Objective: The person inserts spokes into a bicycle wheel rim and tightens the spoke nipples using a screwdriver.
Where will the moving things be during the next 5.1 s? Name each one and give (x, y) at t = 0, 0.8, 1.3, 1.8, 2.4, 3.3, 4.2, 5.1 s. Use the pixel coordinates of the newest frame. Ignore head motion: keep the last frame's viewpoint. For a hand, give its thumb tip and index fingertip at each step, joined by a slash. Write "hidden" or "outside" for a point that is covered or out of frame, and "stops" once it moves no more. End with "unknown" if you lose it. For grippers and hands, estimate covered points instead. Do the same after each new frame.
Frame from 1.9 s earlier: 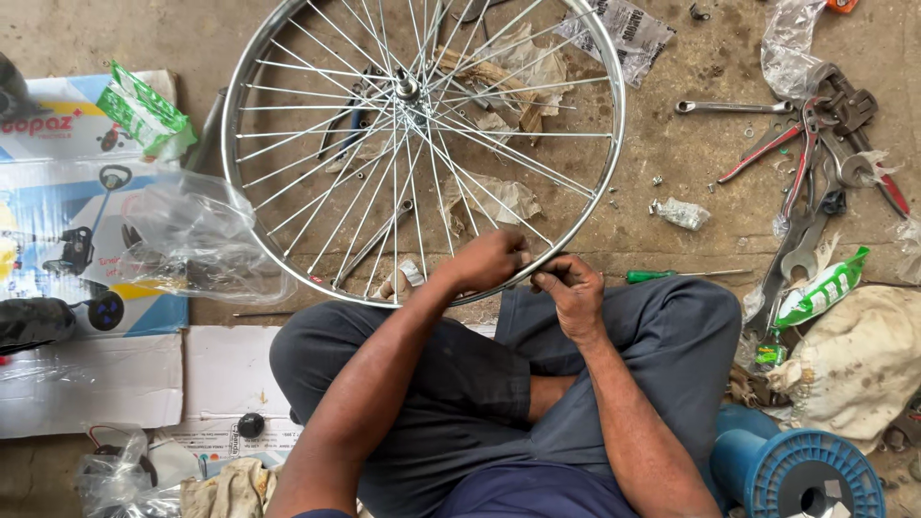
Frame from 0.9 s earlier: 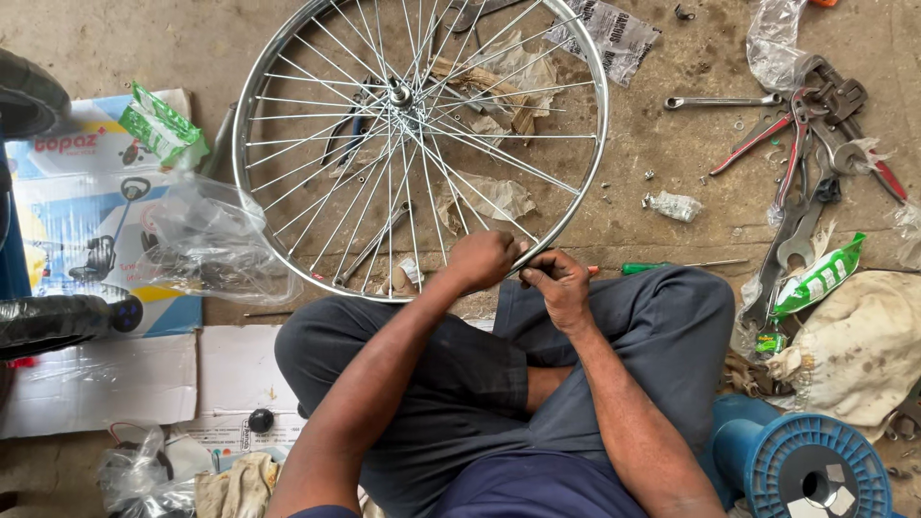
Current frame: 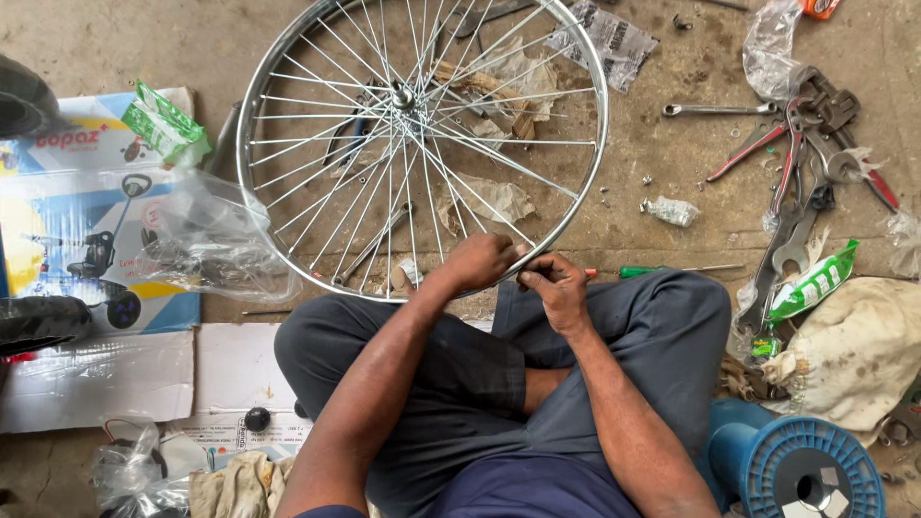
silver spoked bicycle wheel: (417, 119) (418, 116) (407, 110) (396, 117) (413, 115) (410, 119) (406, 126) (419, 123)
left hand: (521, 249)/(506, 260) (506, 249)/(492, 261) (459, 212)/(448, 212) (443, 183)/(438, 189) (477, 202)/(468, 192) (508, 242)/(502, 244) (506, 240)/(499, 238) (518, 251)/(517, 249)
right hand: (526, 274)/(527, 270) (524, 273)/(523, 267) (571, 146)/(575, 136) (540, 160)/(538, 154) (585, 162)/(594, 146) (603, 228)/(601, 217) (517, 266)/(527, 267) (529, 267)/(539, 261)

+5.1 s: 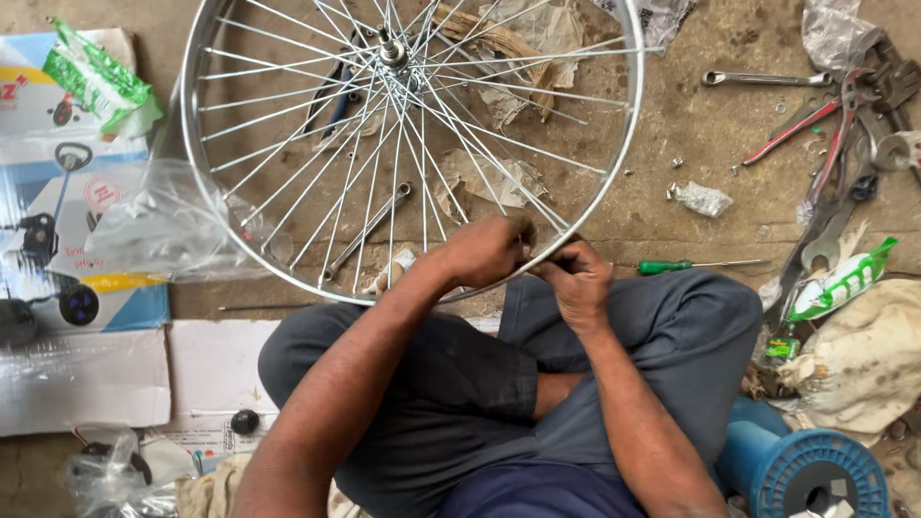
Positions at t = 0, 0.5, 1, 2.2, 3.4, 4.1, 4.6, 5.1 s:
silver spoked bicycle wheel: (409, 82) (390, 77) (396, 80) (399, 88) (401, 79) stops
left hand: (525, 250)/(523, 245) (527, 249)/(520, 248) (530, 241)/(513, 248) (524, 238)/(509, 247) (517, 243)/(513, 240) (531, 235)/(523, 230) (531, 230)/(521, 223) (532, 224)/(528, 239)
right hand: (535, 264)/(546, 257) (534, 264)/(540, 249) (534, 259)/(535, 244) (529, 258)/(530, 249) (599, 180)/(607, 175) (556, 246)/(554, 237) (558, 257)/(557, 247) (542, 247)/(553, 243)

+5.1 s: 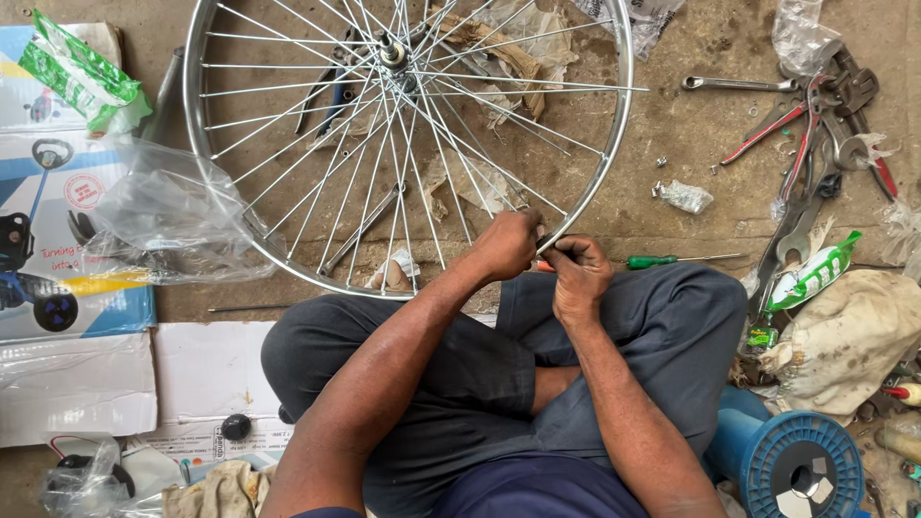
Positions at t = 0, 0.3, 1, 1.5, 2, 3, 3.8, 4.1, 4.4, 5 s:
silver spoked bicycle wheel: (406, 83) (405, 83) (404, 83) (405, 81) (402, 82) (426, 73) (425, 73) (426, 72) (424, 65) (416, 81)
left hand: (540, 225)/(535, 240) (540, 227)/(536, 238) (539, 223)/(535, 240) (540, 225)/(534, 237) (536, 232)/(534, 237) (527, 240)/(526, 237) (525, 224)/(506, 236) (506, 243)/(504, 244) (485, 242)/(474, 241) (457, 126)/(461, 137)
right hand: (549, 248)/(559, 244) (543, 251)/(553, 250) (542, 249)/(551, 249) (546, 244)/(556, 244) (539, 242)/(550, 243) (533, 257)/(534, 246) (528, 258)/(529, 249) (544, 248)/(546, 244) (574, 225)/(575, 222) (591, 131)/(566, 107)

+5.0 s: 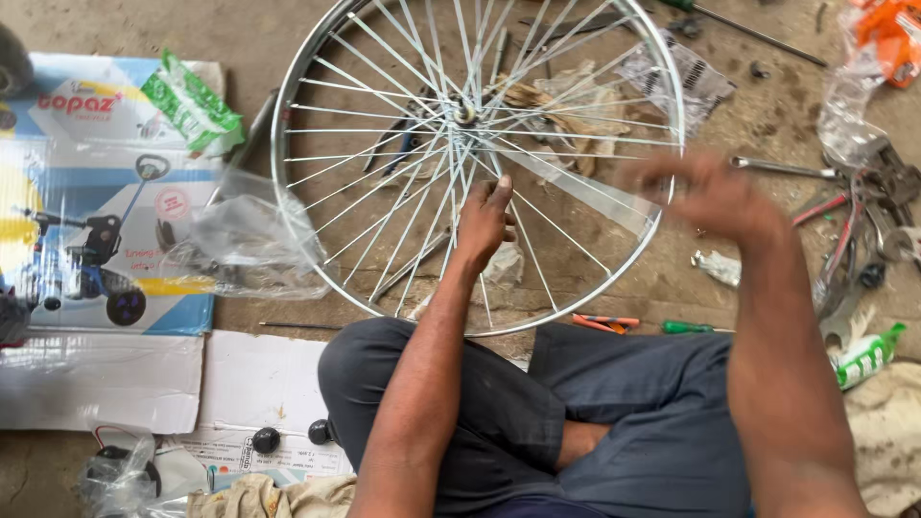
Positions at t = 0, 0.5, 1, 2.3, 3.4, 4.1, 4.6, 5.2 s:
silver spoked bicycle wheel: (475, 138) (462, 133) (468, 132) (455, 142) (466, 140) (481, 136) (489, 138) (474, 138)
left hand: (509, 181)/(508, 191) (486, 171)/(486, 180) (465, 183)/(463, 182) (476, 184)/(488, 196) (497, 174)/(486, 181) (483, 183)/(493, 189) (548, 288)/(534, 288) (558, 285)/(550, 271)
right hand: (639, 200)/(618, 177) (572, 197)/(563, 179) (483, 152)/(491, 137) (577, 219)/(587, 220) (500, 316)/(508, 285) (581, 317)/(584, 294) (664, 250)/(654, 237) (688, 227)/(688, 223)

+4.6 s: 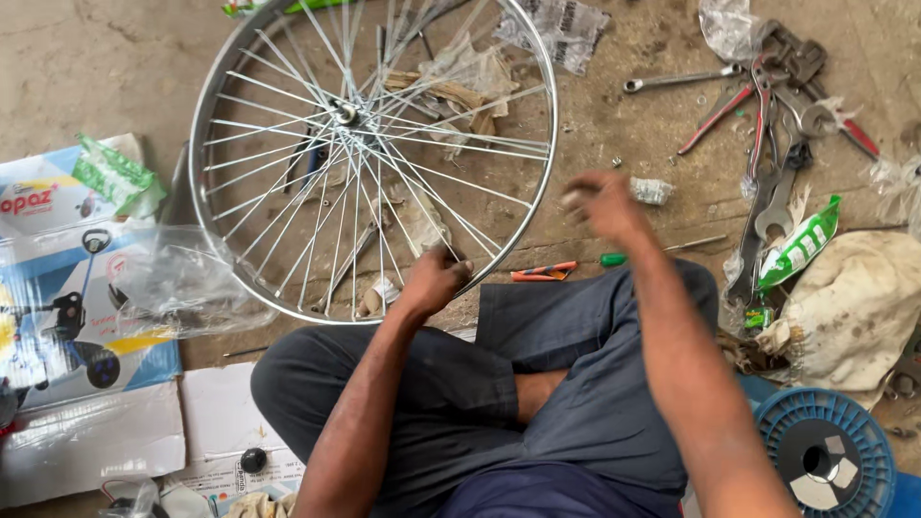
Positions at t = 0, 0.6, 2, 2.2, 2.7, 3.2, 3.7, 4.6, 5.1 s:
silver spoked bicycle wheel: (370, 138) (359, 142) (352, 150) (351, 146) (351, 155) (355, 156) (355, 155) (351, 149) (347, 146)
left hand: (470, 263)/(461, 266) (481, 257)/(472, 246) (484, 252)/(473, 251) (480, 250)/(462, 244) (486, 266)/(480, 269) (487, 269)/(483, 271) (489, 261)/(479, 273) (476, 263)/(471, 270) (475, 254)/(478, 250)
right hand: (579, 196)/(567, 186) (609, 167)/(607, 163) (491, 276)/(498, 273) (492, 275)/(504, 268) (492, 284)/(496, 273) (495, 284)/(494, 274) (492, 281)/(491, 273) (562, 213)/(564, 213) (535, 227)/(532, 223)

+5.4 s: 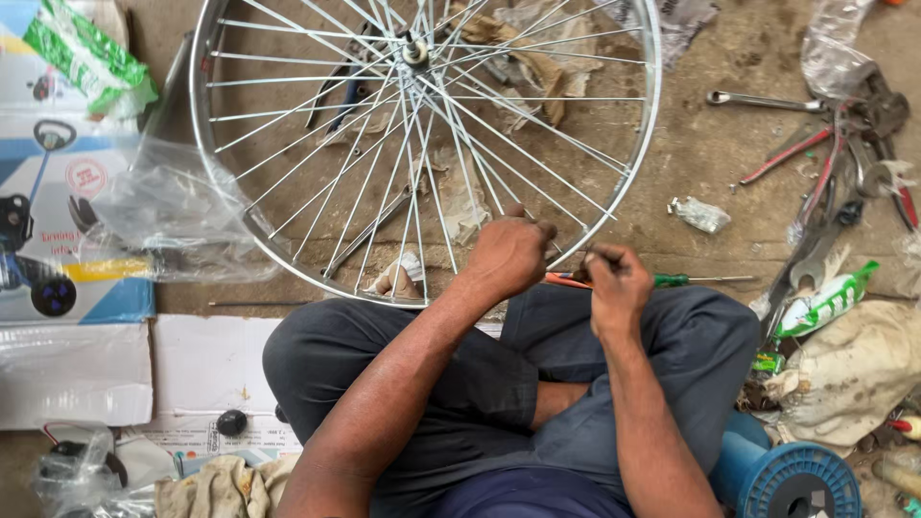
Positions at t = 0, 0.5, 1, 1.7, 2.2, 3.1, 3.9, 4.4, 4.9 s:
silver spoked bicycle wheel: (424, 82) (429, 87) (429, 91) (429, 85) (430, 85) (444, 85) (458, 81) (465, 79) (446, 53)
left hand: (543, 242)/(549, 236) (548, 241)/(537, 232) (547, 245)/(532, 234) (561, 249)/(555, 238) (559, 243)/(542, 248) (559, 249)/(542, 252) (555, 250)/(548, 251) (552, 249)/(533, 257) (462, 152)/(452, 151)
right hand: (593, 256)/(592, 248) (573, 261)/(583, 258) (567, 265)/(577, 265) (563, 261)/(570, 258) (555, 265)/(565, 261) (650, 238)/(652, 225) (671, 210)/(670, 202) (699, 201)/(699, 194) (650, 192)/(652, 188)

